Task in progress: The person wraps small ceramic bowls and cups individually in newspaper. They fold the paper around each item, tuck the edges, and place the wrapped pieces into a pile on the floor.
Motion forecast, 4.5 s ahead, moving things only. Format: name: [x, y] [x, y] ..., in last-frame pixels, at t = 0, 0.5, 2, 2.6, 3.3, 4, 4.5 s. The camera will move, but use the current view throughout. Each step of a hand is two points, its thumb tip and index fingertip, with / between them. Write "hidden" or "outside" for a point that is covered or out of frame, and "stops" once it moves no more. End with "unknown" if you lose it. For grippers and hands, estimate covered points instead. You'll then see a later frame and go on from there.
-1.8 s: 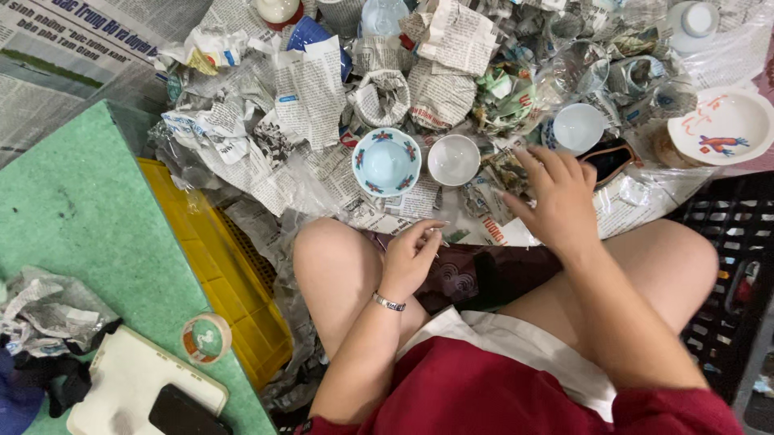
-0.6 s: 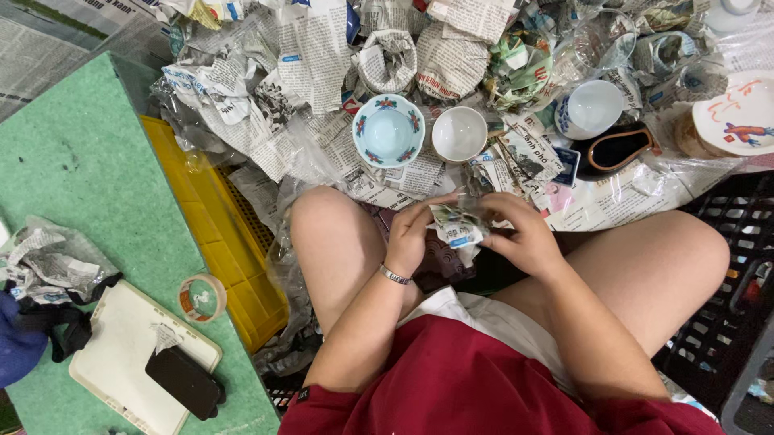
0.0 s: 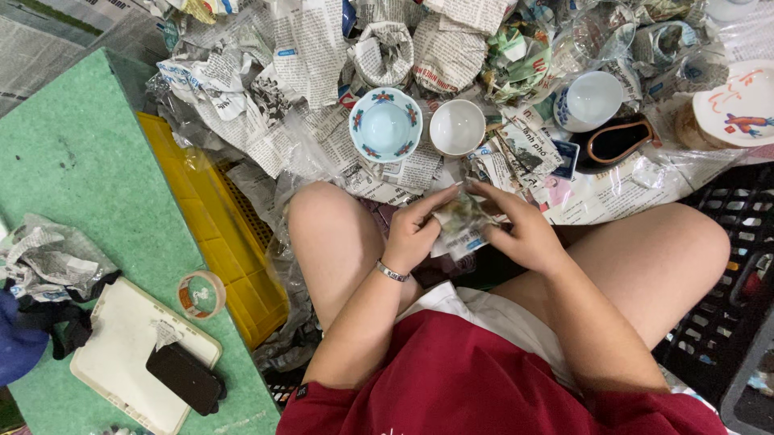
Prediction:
crumpled newspaper sheet with green photo: [461, 222] [470, 230] [472, 228] [425, 240] [356, 221] [348, 255] [348, 252]
light blue patterned ceramic bowl: [385, 124] [385, 124] [385, 124] [385, 124] [385, 124] [385, 124] [392, 139]
left hand: [437, 216]/[453, 186] [443, 220]/[449, 188] [439, 272]/[433, 237] [413, 252]/[409, 231] [322, 283]/[268, 274] [399, 279]/[338, 236] [392, 292]/[360, 238]
right hand: [483, 231]/[477, 182] [500, 207]/[503, 204] [508, 205]/[496, 195] [467, 264]/[454, 205] [436, 230]/[426, 228] [429, 196]/[424, 152] [417, 170]/[401, 162]

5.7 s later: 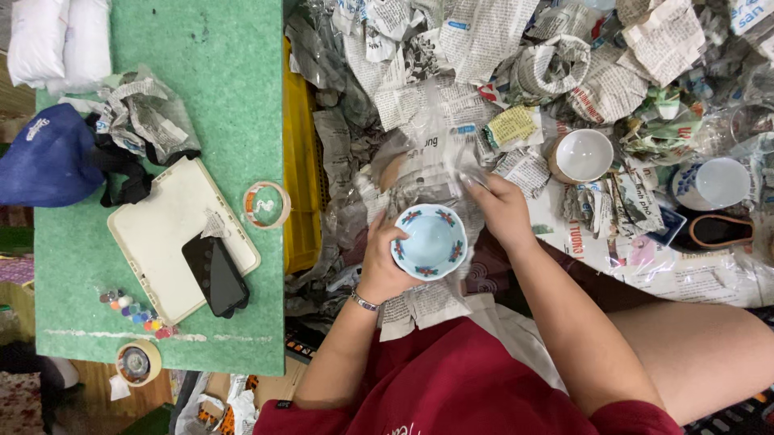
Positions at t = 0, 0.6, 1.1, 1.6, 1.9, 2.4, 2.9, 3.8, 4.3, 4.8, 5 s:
crumpled newspaper sheet with green photo: [426, 193] [413, 252] [428, 264] [442, 242] [441, 249] [444, 244] [438, 232] [431, 232] [429, 222] [429, 228] [430, 230]
light blue patterned ceramic bowl: [428, 242] [435, 245] [435, 244] [440, 259] [443, 257] [443, 257] hidden hidden hidden hidden hidden
left hand: [437, 274]/[407, 232] [355, 235]/[355, 193] [392, 207]/[397, 192] [435, 244]/[441, 236] [431, 240]/[439, 230] [431, 237]/[438, 224] [436, 272]/[442, 221] [422, 246]/[440, 216] [424, 252]/[436, 211] [438, 254]/[431, 191] [441, 256]/[448, 186]
right hand: [469, 187]/[463, 180] [467, 280]/[435, 249] [465, 277]/[439, 258] [463, 281]/[447, 260] [470, 299]/[460, 271] [426, 315]/[413, 303] [435, 255]/[452, 251] [443, 272]/[436, 254] [437, 246]/[453, 238] [441, 266]/[443, 241] [437, 275]/[434, 253]

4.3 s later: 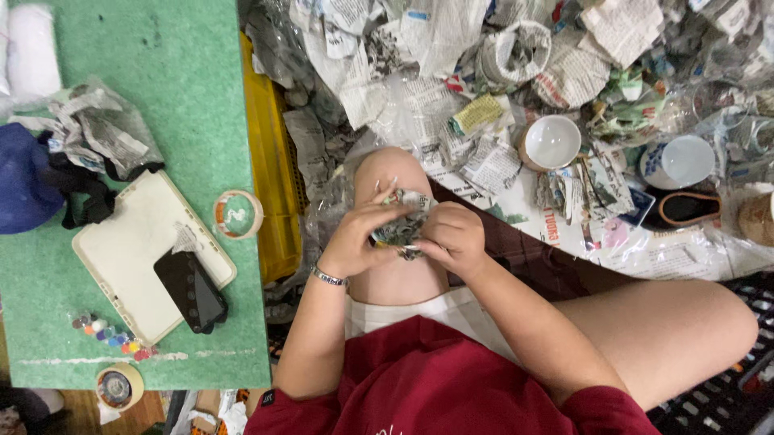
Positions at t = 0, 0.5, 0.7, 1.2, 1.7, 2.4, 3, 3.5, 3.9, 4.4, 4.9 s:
crumpled newspaper sheet with green photo: [403, 225] [404, 231] [404, 232] [402, 247] [471, 258] [492, 257] [470, 263] [471, 264] [511, 246] [575, 231] [545, 237]
left hand: [401, 255]/[410, 212] [414, 256]/[403, 193] [417, 257]/[417, 187] [412, 269]/[428, 211] [463, 250]/[473, 216] [492, 230]/[504, 228] [455, 245]/[476, 217] [469, 239]/[466, 195] [503, 205]/[507, 190] [560, 225]/[557, 176] [536, 280]/[562, 207]
right hand: [412, 248]/[428, 239] [419, 267]/[419, 242] [416, 276]/[411, 254] [406, 270]/[397, 254] [479, 261]/[463, 243] [494, 275]/[482, 261] [470, 290]/[478, 221] [471, 280]/[476, 226] [543, 241]/[526, 228] [614, 229]/[602, 190] [573, 221]/[547, 206]

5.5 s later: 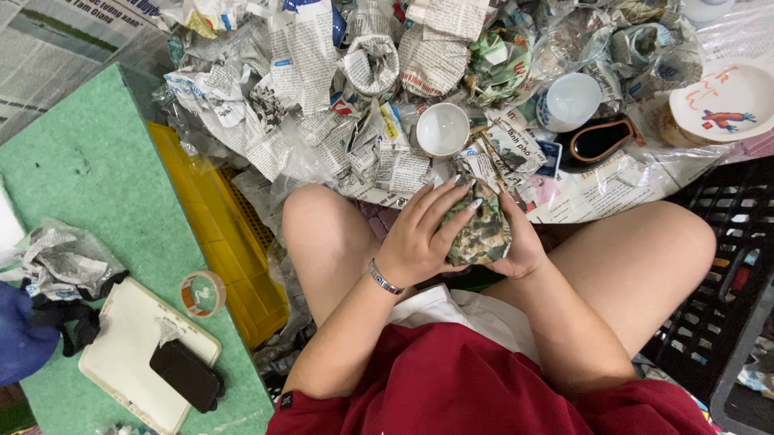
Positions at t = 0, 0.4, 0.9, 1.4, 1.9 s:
crumpled newspaper sheet with green photo: [478, 226] [489, 231] [484, 229] [491, 211] [456, 215]
left hand: [475, 261]/[472, 205] [471, 242]/[490, 221] [464, 287]/[483, 230] [490, 234]/[482, 179] [465, 227]/[449, 164]
right hand: [501, 192]/[466, 186] [522, 198]/[484, 190] [520, 204]/[480, 195] [536, 202]/[503, 182] [464, 252]/[454, 204]

